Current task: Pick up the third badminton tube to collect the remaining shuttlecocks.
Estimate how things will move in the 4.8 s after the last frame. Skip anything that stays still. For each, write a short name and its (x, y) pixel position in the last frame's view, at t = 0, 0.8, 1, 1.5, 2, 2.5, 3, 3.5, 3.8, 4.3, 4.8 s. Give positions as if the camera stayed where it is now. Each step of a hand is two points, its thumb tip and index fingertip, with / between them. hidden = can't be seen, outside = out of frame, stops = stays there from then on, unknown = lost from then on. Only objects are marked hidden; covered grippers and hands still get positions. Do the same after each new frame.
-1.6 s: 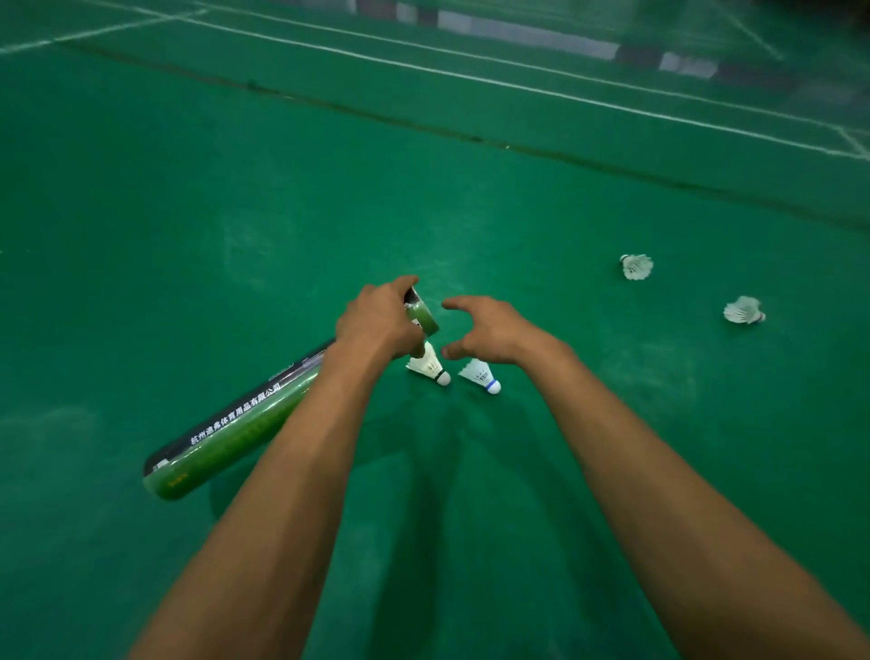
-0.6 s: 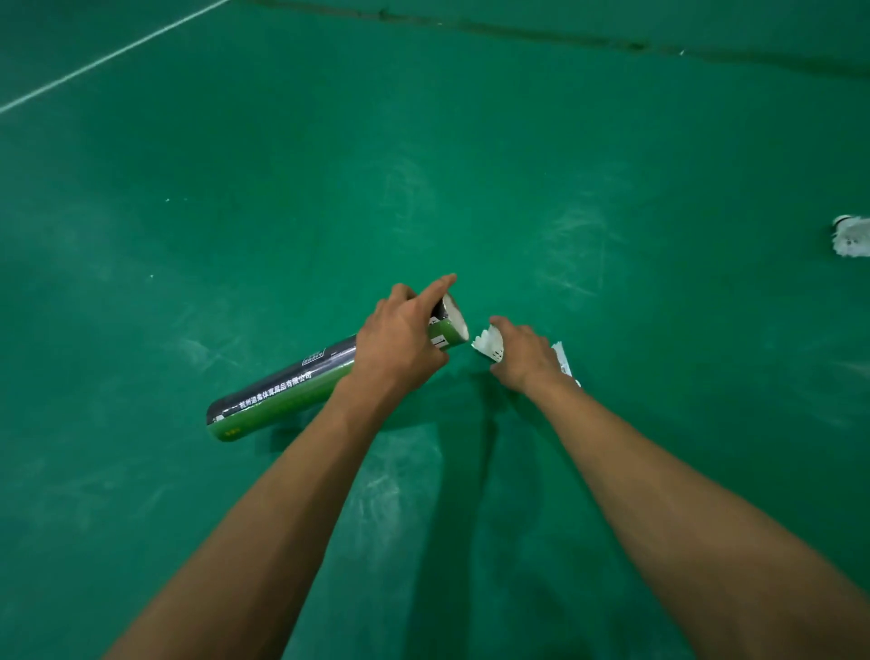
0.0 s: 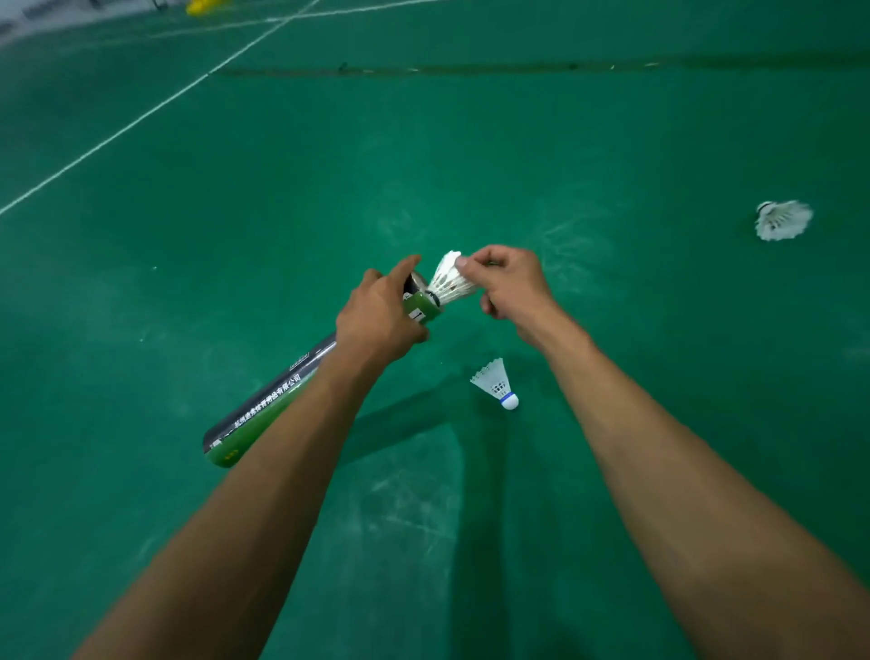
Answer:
green and black shuttlecock tube: (318, 373) (378, 327) (381, 321) (397, 309) (436, 277) (402, 293) (400, 289) (407, 297) (380, 312) (399, 300) (495, 230)
white shuttlecock with blue band: (496, 384) (496, 384) (496, 384) (496, 384) (496, 384) (496, 384) (496, 384) (496, 384) (496, 384) (506, 360) (588, 204)
left hand: (427, 333)/(414, 254) (498, 294)/(491, 217) (503, 299)/(500, 215) (521, 303)/(526, 211) (545, 285)/(575, 198) (498, 290)/(510, 211) (493, 300)/(516, 221) (492, 307)/(517, 230) (469, 319)/(489, 250) (472, 316)/(493, 247) (572, 244)/(594, 162)
right hand: (459, 260)/(469, 273) (497, 201)/(490, 257) (499, 212)/(488, 266) (548, 213)/(540, 272) (537, 207)/(527, 249) (518, 196)/(505, 257) (483, 219)/(478, 271) (469, 222)/(463, 272) (512, 270)/(497, 292) (512, 350)/(507, 344) (591, 207)/(587, 210)

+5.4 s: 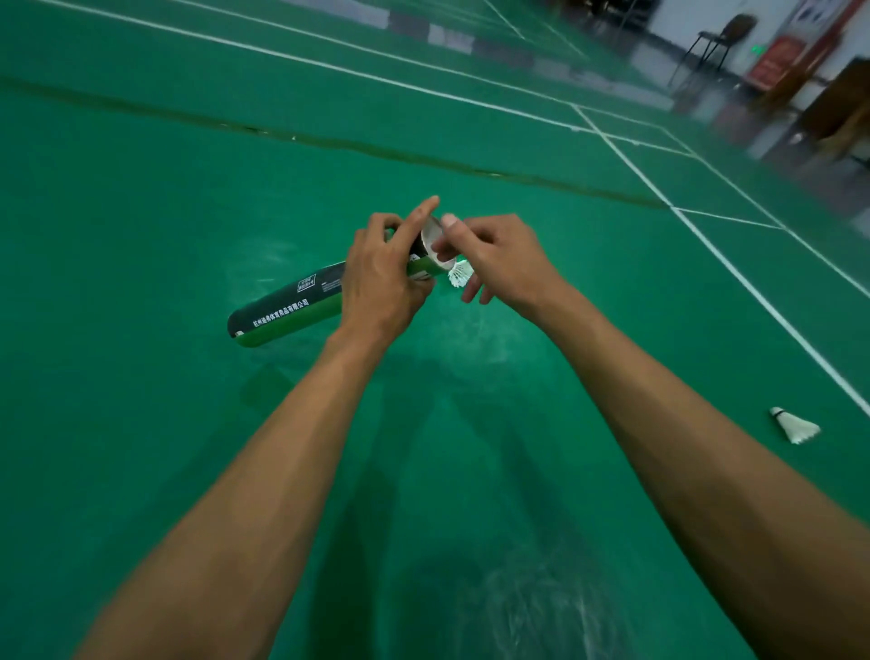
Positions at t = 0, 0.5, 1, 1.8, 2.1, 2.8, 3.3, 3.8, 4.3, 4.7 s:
green and black shuttlecock tube: (340, 287) (383, 284) (363, 281) (458, 204) (441, 228) (407, 199) (459, 199) (486, 175) (503, 167) (498, 157)
ruffled white feather shuttlecock: (461, 274) (461, 274) (461, 274) (462, 274) (462, 274) (458, 285) (572, 175) (557, 160) (545, 155) hidden
left hand: (422, 282)/(427, 201) (462, 294)/(487, 221) (434, 261)/(426, 187) (509, 213)/(527, 159) (492, 244)/(511, 199) (457, 222)/(482, 187) (513, 199)/(530, 156) (531, 182)/(540, 125) (551, 170)/(559, 113) (540, 166)/(553, 111)
right hand: (446, 218)/(440, 259) (456, 220)/(448, 244) (428, 187)/(421, 240) (514, 221)/(501, 222) (507, 262)/(491, 249) (473, 255)/(466, 258) (569, 181)/(566, 166) (567, 159)/(563, 152) (578, 129)/(572, 134) (545, 114)/(531, 134)

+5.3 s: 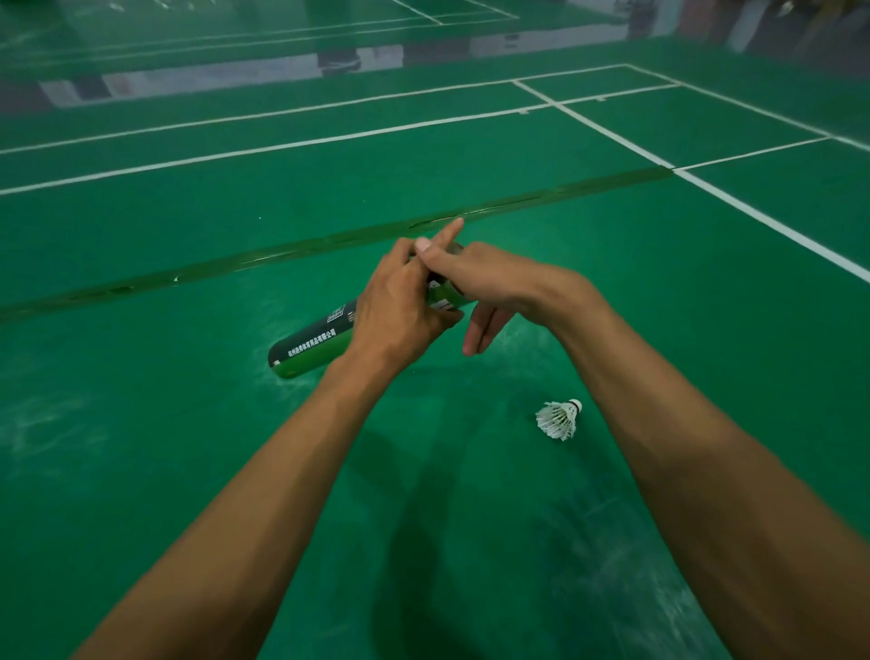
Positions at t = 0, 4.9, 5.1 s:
green and black shuttlecock tube: (364, 321) (372, 342) (399, 340)
left hand: (451, 315)/(450, 221) (455, 347)/(469, 271) (467, 360)/(478, 286)
right hand: (415, 242)/(419, 266) (502, 292)/(487, 317) (528, 363)/(524, 349)

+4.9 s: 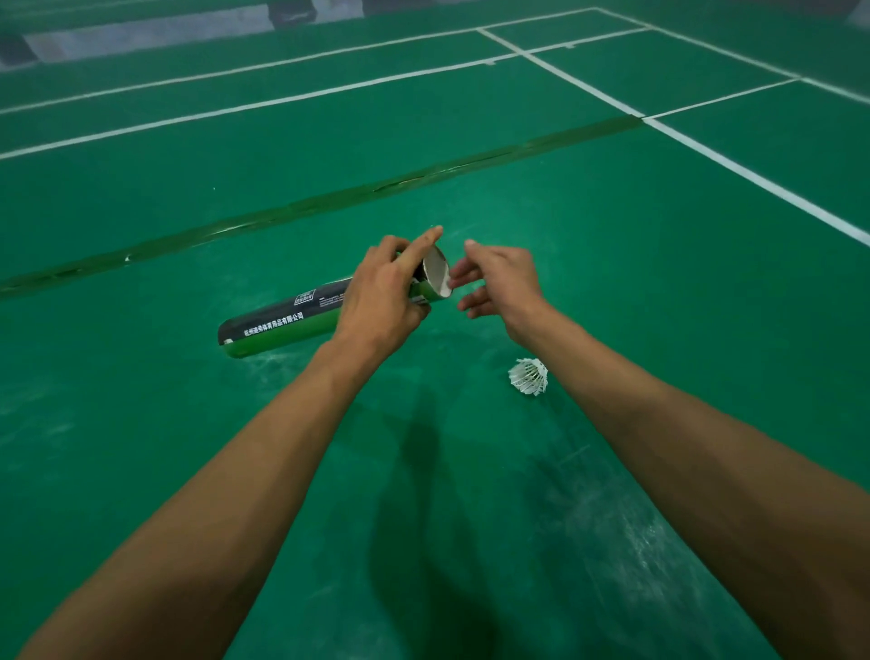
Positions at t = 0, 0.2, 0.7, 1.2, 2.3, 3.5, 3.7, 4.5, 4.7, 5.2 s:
green and black shuttlecock tube: (334, 308) (363, 304) (369, 308) (355, 317) (597, 329) (585, 299) (592, 306) (556, 290) (567, 290) (682, 308)
ruffled white feather shuttlecock: (529, 376) (529, 376) (517, 369) (493, 275) (735, 330) hidden hidden hidden hidden hidden
left hand: (422, 309)/(431, 227) (435, 320)/(441, 243) (438, 331)/(450, 259) (432, 333)/(443, 255) (681, 370)/(734, 269) (646, 273)/(627, 176) (660, 280)/(648, 184) (581, 239)/(580, 174) (607, 239)/(592, 173) (774, 323)/(789, 232)
right hand: (467, 247)/(453, 275) (498, 321)/(495, 308) (532, 380)/(524, 368) (521, 288)/(513, 270) (743, 342)/(727, 325) (661, 249)/(643, 244) (658, 264)/(658, 270) (579, 231)/(543, 188) (621, 232)/(589, 194) (844, 242)/(836, 226)

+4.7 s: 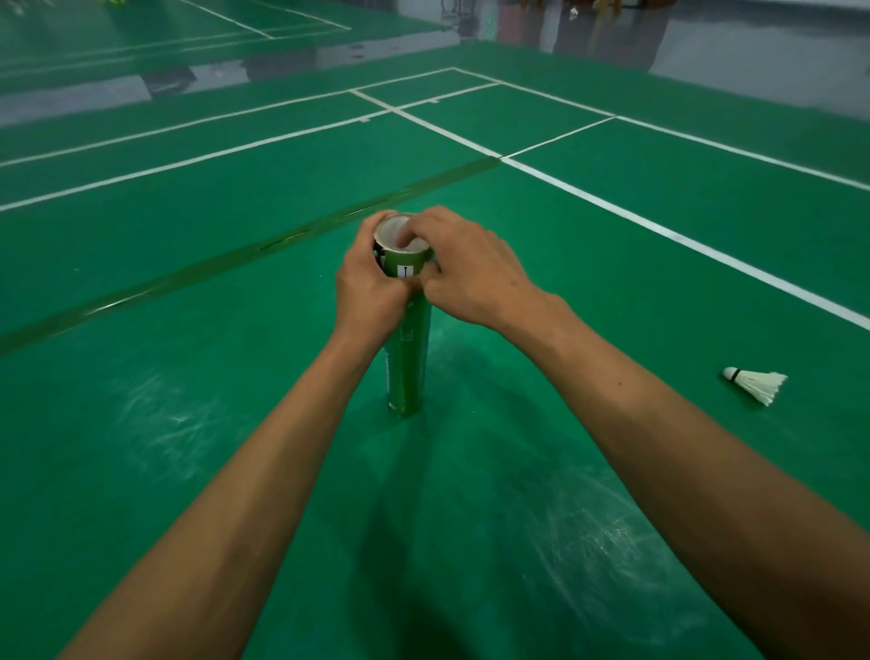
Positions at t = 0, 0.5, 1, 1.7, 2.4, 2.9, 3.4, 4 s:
green and black shuttlecock tube: (405, 324) (512, 321) (588, 271) (593, 337) (580, 322) (598, 316) (616, 312) (644, 324)
white feather shuttlecock with black band: (670, 493) (670, 493) (670, 493) (670, 493) (677, 500) (787, 303) (729, 304) hidden
left hand: (424, 278)/(405, 224) (582, 321)/(575, 249) (598, 287)/(604, 235) (672, 376)/(714, 327) (659, 359)/(694, 311) (685, 349)/(709, 295) (712, 335)/(728, 278) (746, 352)/(774, 314)
right hand: (430, 271)/(400, 243) (599, 254)/(597, 241) (626, 228)/(621, 227) (707, 351)/(717, 384) (661, 483)/(666, 469) (807, 294)/(794, 302) (815, 279)/(771, 294) (772, 273)/(720, 305)

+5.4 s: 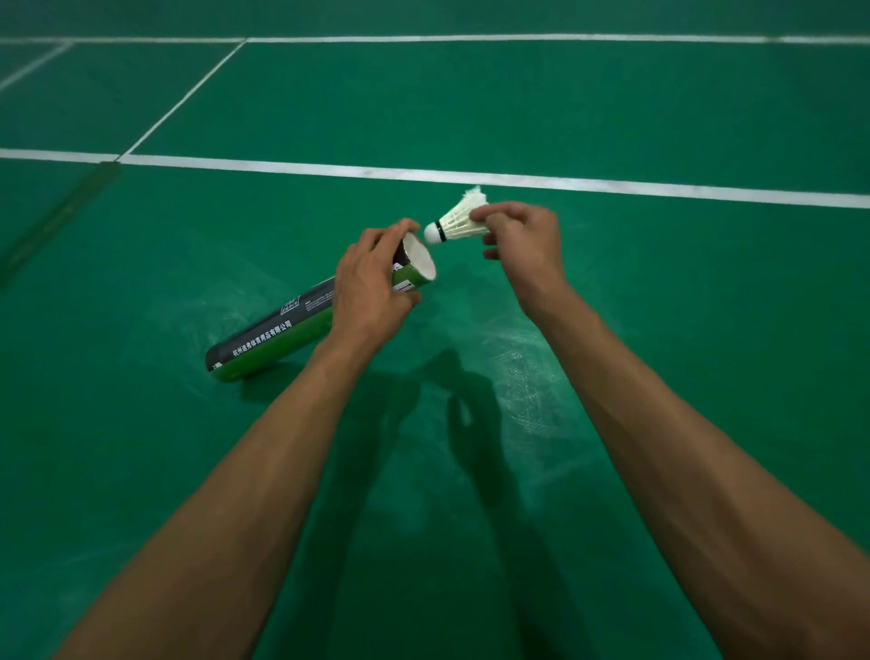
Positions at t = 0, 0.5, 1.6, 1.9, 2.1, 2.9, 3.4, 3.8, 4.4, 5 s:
green and black shuttlecock tube: (321, 312) (310, 298) (336, 282) (352, 275) (357, 274) (276, 214) (335, 223) (346, 247) (348, 235) (327, 246)
white feather shuttlecock with black band: (459, 219) (390, 226) hidden hidden hidden (334, 149) (307, 115) (309, 147) (312, 126) hidden
left hand: (420, 300)/(412, 228) (402, 280)/(376, 198) (422, 272)/(426, 181) (419, 278)/(446, 186) (422, 275)/(449, 184) (370, 214)/(331, 105) (366, 165)/(291, 81) (365, 195)/(299, 120) (362, 173)/(300, 104) (345, 200)/(282, 165)
right hand: (491, 227)/(471, 220) (451, 236)/(417, 229) (426, 265)/(399, 251) (435, 275)/(409, 245) (442, 266)/(414, 239) (376, 247)/(396, 173) (335, 254)/(364, 176) (329, 259)/(357, 201) (329, 249)/(360, 195) (304, 260)/(334, 217)

